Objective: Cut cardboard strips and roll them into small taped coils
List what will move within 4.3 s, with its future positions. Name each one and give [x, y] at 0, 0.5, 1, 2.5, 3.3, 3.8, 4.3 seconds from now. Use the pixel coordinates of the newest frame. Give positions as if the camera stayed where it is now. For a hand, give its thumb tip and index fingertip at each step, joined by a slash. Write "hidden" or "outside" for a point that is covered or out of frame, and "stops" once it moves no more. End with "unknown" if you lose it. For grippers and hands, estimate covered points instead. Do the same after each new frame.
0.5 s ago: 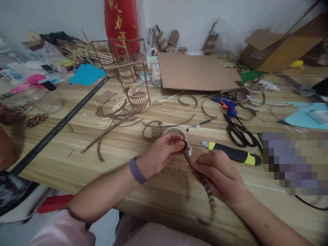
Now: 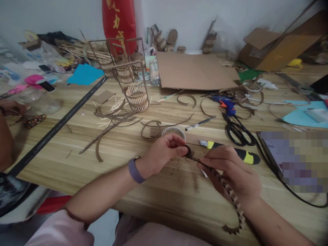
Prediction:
corrugated cardboard strip coil: [208, 167] [209, 166] [208, 157] [199, 149] [199, 150] [196, 152] [195, 155]
left hand: [193, 150]/[184, 145] [197, 160]/[183, 154] [191, 160]/[187, 164] [188, 153]/[193, 150] [186, 154]/[191, 151] [186, 154]/[191, 149] [184, 156]/[188, 153]
right hand: [200, 162]/[199, 164] [200, 162]/[201, 162] [190, 160]/[193, 160] [193, 154]/[195, 159] [193, 153]/[192, 159] [192, 154]/[192, 162] [191, 156]/[186, 160]

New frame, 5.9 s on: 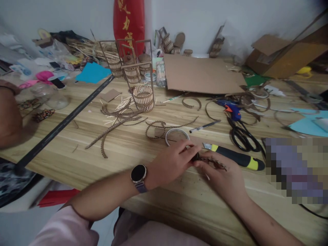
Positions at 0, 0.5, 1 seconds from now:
left hand: [197, 160]/[202, 150] [196, 165]/[210, 152] [203, 166]/[202, 152]
right hand: [192, 157]/[196, 162] [201, 156]/[200, 155] [198, 157]/[198, 158]

